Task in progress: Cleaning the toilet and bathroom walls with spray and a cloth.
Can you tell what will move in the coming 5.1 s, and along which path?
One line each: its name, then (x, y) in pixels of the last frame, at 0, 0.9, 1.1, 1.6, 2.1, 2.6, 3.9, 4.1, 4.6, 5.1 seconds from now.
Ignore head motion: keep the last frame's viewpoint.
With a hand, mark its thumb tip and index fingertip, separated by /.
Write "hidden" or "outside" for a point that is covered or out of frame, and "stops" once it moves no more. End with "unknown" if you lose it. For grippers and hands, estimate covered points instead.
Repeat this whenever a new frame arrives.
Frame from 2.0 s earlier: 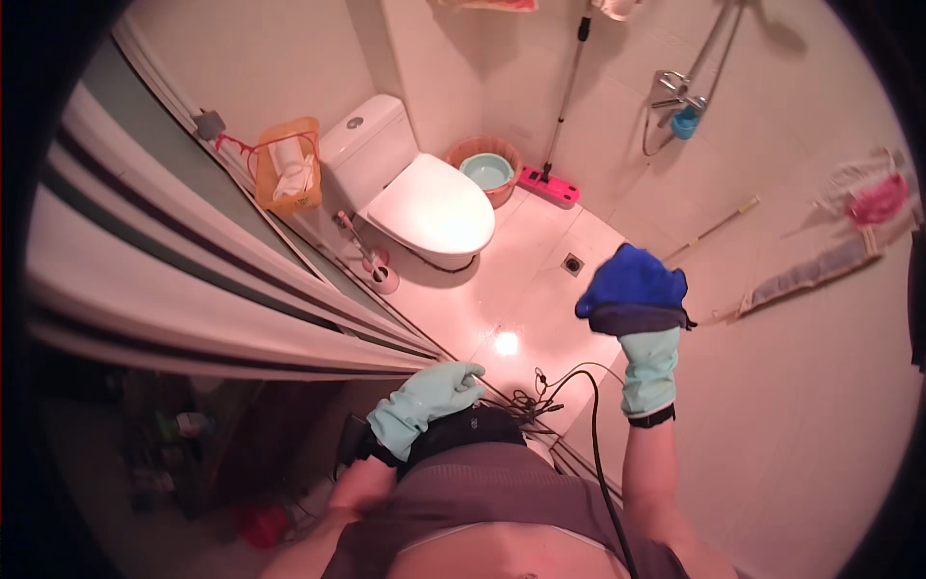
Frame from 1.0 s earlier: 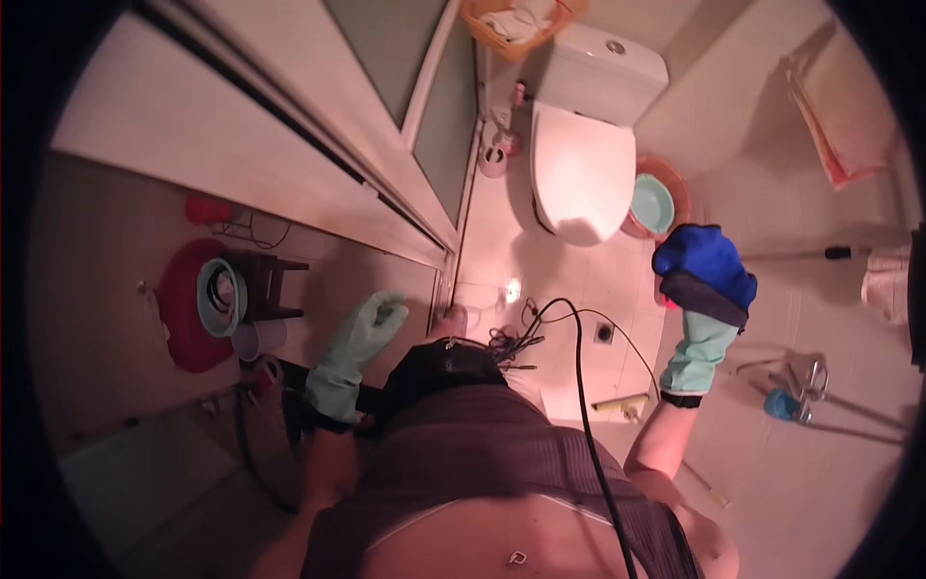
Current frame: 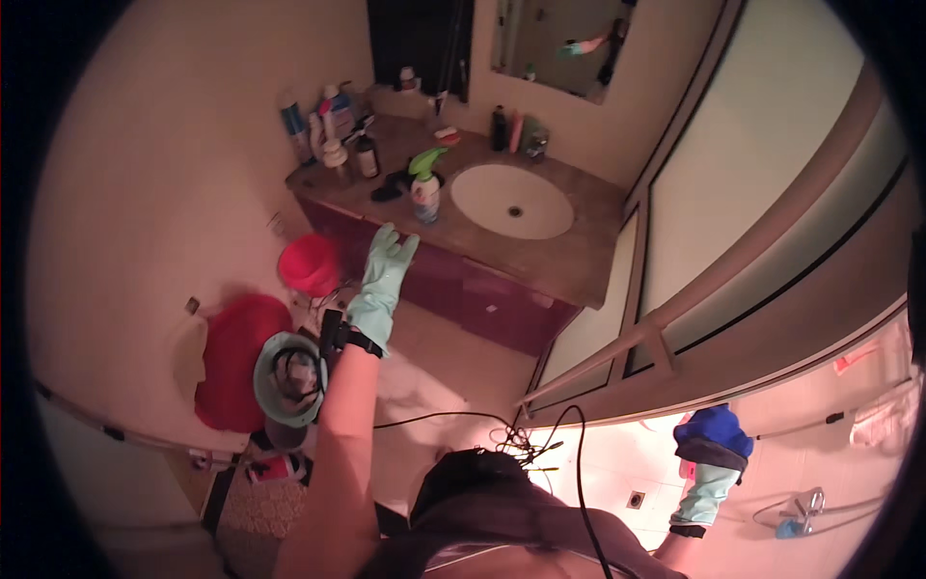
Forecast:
blue and gray cleaning cloth: (713, 437) (747, 522) (749, 535) (797, 502) (791, 393) (749, 289) (718, 259) (735, 270) stops
spray bottle with green trigger: (425, 188) (458, 183) (457, 246) (613, 421) (661, 380) (658, 366) (673, 375) (680, 374) (671, 376) (681, 368)
left hand: (414, 242)/(392, 226) (483, 169)/(492, 147) (501, 254)/(505, 228) (680, 431)/(683, 411) (718, 367)/(719, 353) (711, 336)/(712, 322) (713, 336)/(704, 327) (719, 335)/(711, 324) (712, 339)/(704, 328) (723, 333)/(716, 323)
right hand: (700, 428)/(709, 428) (740, 510)/(746, 513) (745, 524)/(748, 528) (789, 496)/(797, 494) (783, 392)/(787, 389) (751, 283)/(753, 282) (700, 254)/(700, 240) (722, 272)/(722, 259) (717, 270)/(718, 256) (742, 265)/(748, 258)

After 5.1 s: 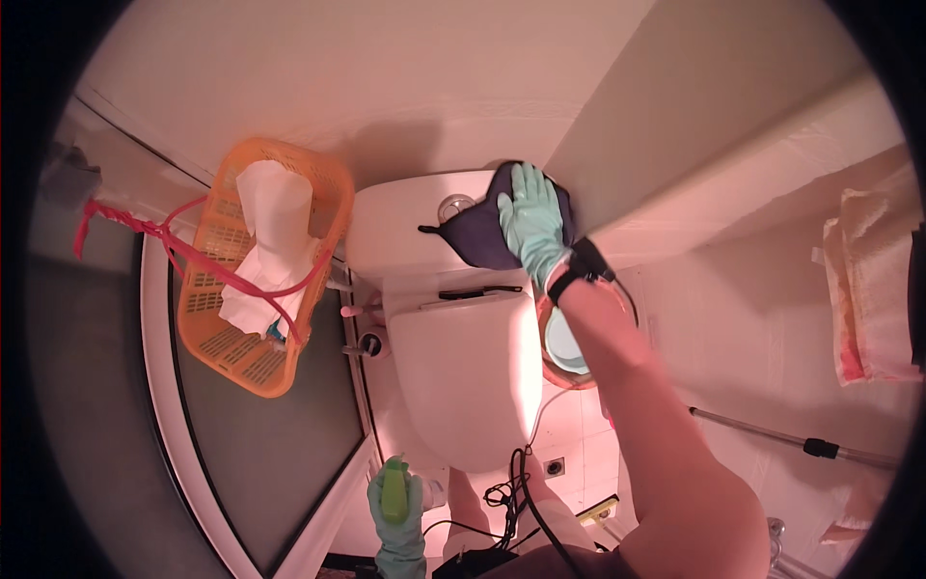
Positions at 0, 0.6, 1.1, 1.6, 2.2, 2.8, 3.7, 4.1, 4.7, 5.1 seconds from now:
blue and gray cleaning cloth: (495, 224) (507, 239) outside (476, 87) (506, 129) (470, 222) (525, 384) (517, 335) (514, 335) (519, 388)
spray bottle with green trigger: (402, 492) (380, 506) (371, 497) (370, 481) (354, 492) (363, 484) (412, 475) (414, 463) stops
thin black cleaning brush: (479, 292) (479, 292) (479, 292) (479, 292) (479, 292) (479, 292) (479, 292) (473, 300) (463, 309) (491, 322)
left hand: (417, 483)/(394, 466) (397, 496)/(376, 478) (388, 489)/(360, 472) (382, 470)/(360, 453) (364, 482)/(340, 466) (377, 477)/(357, 460) (426, 468)/(406, 449) (428, 456)/(412, 438) stops
right hand: (503, 197)/(520, 167) (521, 209)/(521, 188) outside (462, 100)/(431, 95) (516, 110)/(512, 86) (472, 247)/(477, 241) (518, 352)/(520, 351) (509, 310)/(510, 305) (499, 303)/(500, 301) (509, 349)/(500, 355)

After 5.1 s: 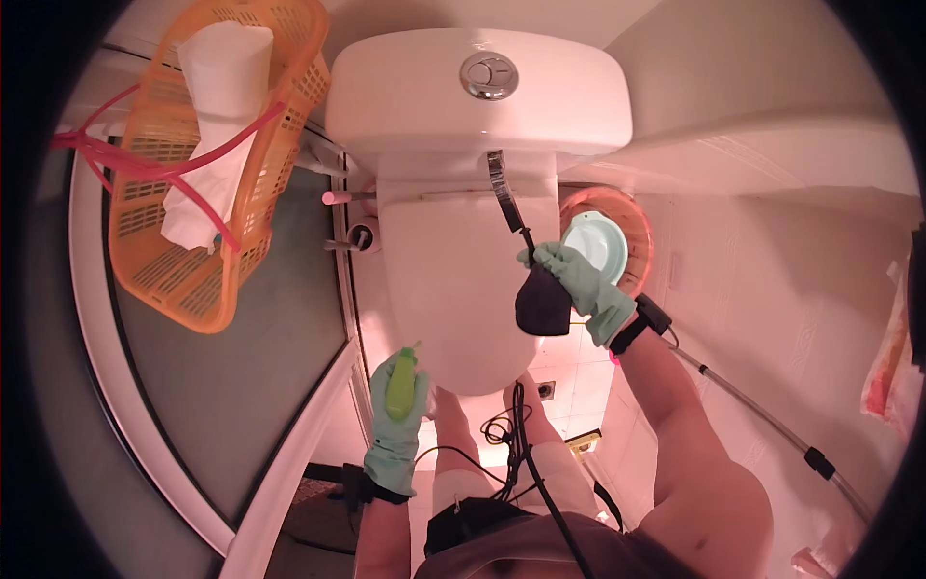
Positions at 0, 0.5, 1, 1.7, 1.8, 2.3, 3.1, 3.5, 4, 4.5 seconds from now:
blue and gray cleaning cloth: (543, 303) (598, 399) (614, 409) (648, 364) (640, 288) (621, 238) (584, 368) (601, 357) (603, 365) (591, 361)
spray bottle with green trigger: (405, 388) (418, 468) (414, 522) (363, 541) (370, 532) (421, 422) (452, 262) (530, 248) (412, 287) (498, 266)
thin black cleaning brush: (515, 214) (541, 291) (568, 321) (616, 219) (601, 154) (560, 79) stops
left hand: (424, 377)/(406, 354) (439, 458)/(410, 436) (423, 510)/(394, 494) (371, 528)/(347, 515) (379, 517)/(355, 506) (435, 403)/(417, 376) (471, 240)/(470, 216) (550, 239)/(547, 222) (401, 238)/(395, 223) (512, 246)/(509, 224)
right hand: (537, 251)/(523, 257) (574, 357)/(564, 348) (608, 390)/(605, 376) (664, 312)/(660, 300) (651, 225)/(650, 213) (626, 198)/(636, 184) (583, 363)/(587, 341) (598, 354)/(601, 334) (597, 361)/(601, 340) (587, 358)/(591, 338)

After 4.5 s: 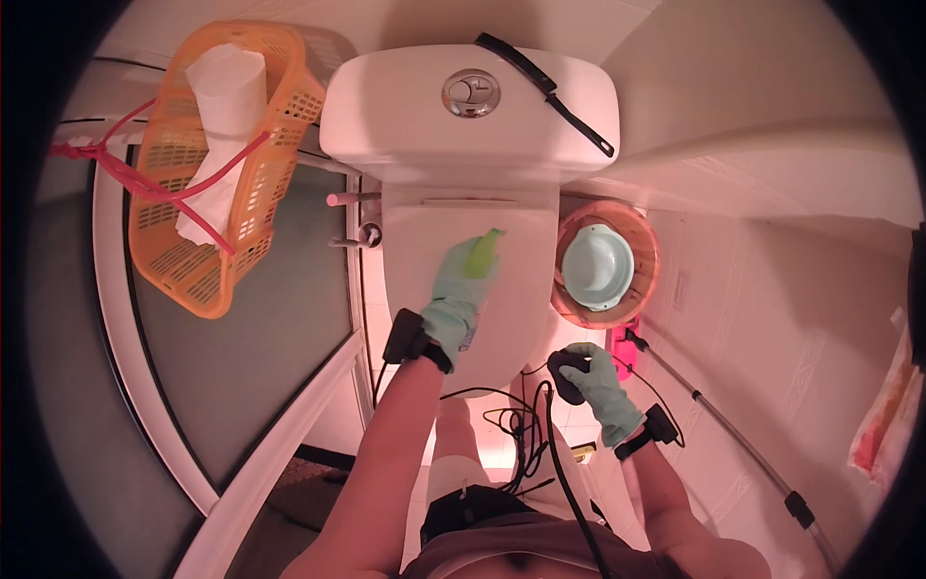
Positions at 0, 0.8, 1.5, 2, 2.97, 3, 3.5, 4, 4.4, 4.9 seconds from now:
blue and gray cleaning cloth: (567, 375) (540, 369) (525, 392) (556, 371) (579, 358) (574, 357) (575, 351) (547, 346) (522, 371) (503, 390)
spray bottle with green trigger: (477, 275) (405, 323) (402, 349) (401, 347) (422, 268) (413, 270) (388, 277) (397, 335) (386, 392) (368, 449)
left hand: (493, 257)/(491, 235) (420, 324)/(397, 306) (428, 365)/(386, 331) (421, 364)/(382, 331) (451, 225)/(453, 212) (449, 223)/(452, 211) (395, 223)/(393, 216) (392, 311)/(379, 289) (383, 384)/(364, 364) (370, 441)/(351, 424)
right hand: (563, 371)/(570, 352) (541, 374)/(545, 347) (523, 384)/(526, 371) (560, 362)/(565, 347) (583, 354)/(585, 341) (582, 353)/(583, 340) (577, 347)/(578, 334) (543, 342)/(550, 318) (515, 367)/(522, 347) (500, 382)/(501, 374)

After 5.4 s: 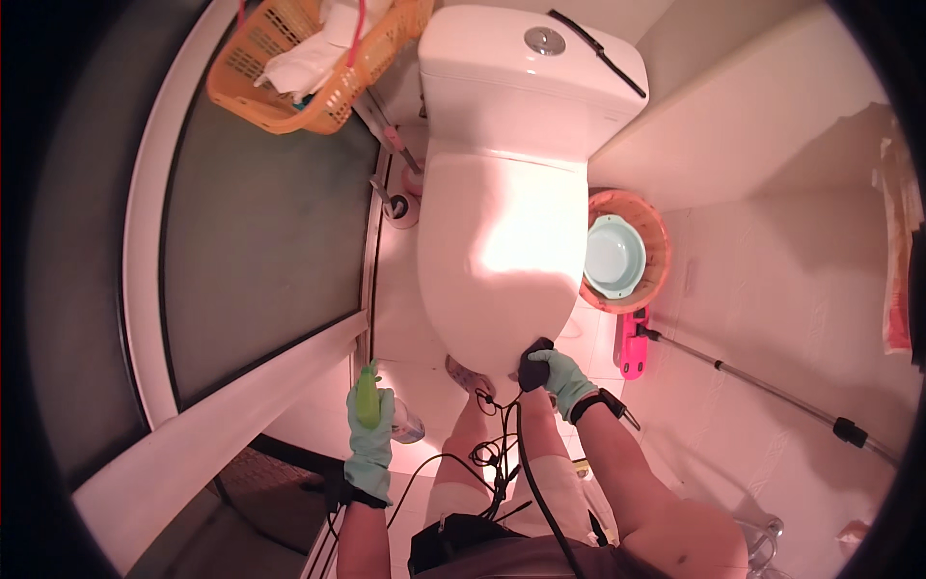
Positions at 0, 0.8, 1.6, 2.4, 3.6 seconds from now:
blue and gray cleaning cloth: (535, 363) (620, 118) (487, 368) (539, 385) (604, 399)
spray bottle with green trigger: (385, 410) (375, 450) (374, 463) (374, 346) (431, 328)
white toilet lid: (501, 262) (520, 107) stops
left hand: (389, 396)/(370, 378) (380, 435)/(355, 416) (378, 451)/(358, 434) (391, 338)/(379, 317) (455, 317)/(453, 292)
right hand: (532, 355)/(527, 352) (623, 104)/(615, 100) (490, 377)/(491, 344) (542, 389)/(551, 373) (624, 389)/(632, 388)

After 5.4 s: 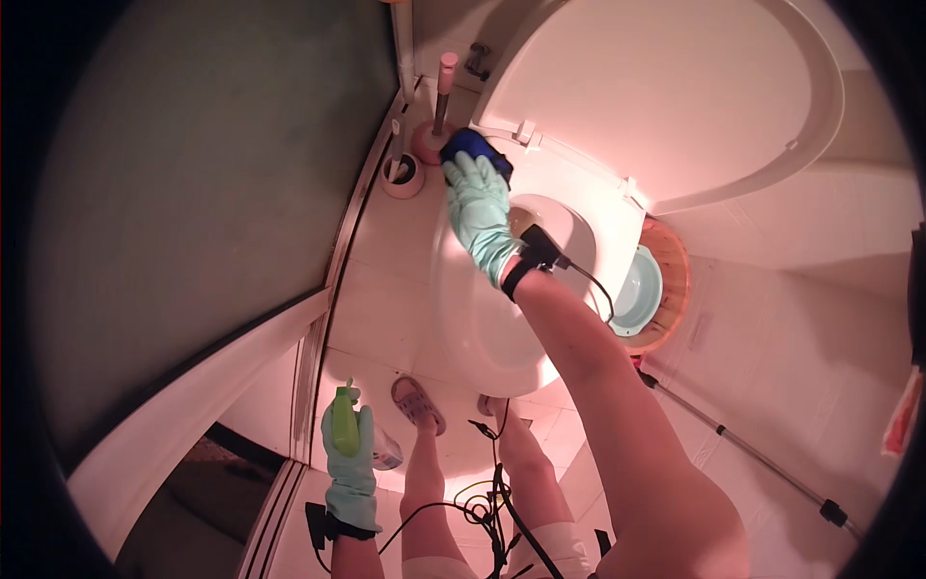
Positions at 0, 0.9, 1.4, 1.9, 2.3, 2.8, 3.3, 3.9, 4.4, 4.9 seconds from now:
blue and gray cleaning cloth: (477, 153) (586, 178) (629, 211) (495, 373) (461, 186) (441, 341) (717, 4) (692, 74) (708, 130) (705, 117)
spray bottle with green trigger: (360, 433) (387, 422) (392, 433) (394, 451) (367, 455) (364, 466) (374, 442) (391, 433) (393, 422) (390, 420)
left hand: (365, 412)/(356, 398) (394, 404)/(384, 384) (403, 415)/(393, 397) (400, 433)/(390, 409) (374, 438)/(364, 419) (369, 449)/(357, 426) (381, 424)/(367, 401) (399, 415)/(383, 394) (403, 403)/(386, 384) (403, 404)/(382, 382)
right hand: (461, 185)/(462, 155) (592, 213)/(578, 190) (627, 248)/(625, 223) (492, 412)/(480, 388) (452, 216)/(448, 197) (443, 367)/(433, 359) (686, 22)/(697, 0) (704, 106)/(687, 77) (714, 148)/(710, 131) (707, 132)/(711, 120)

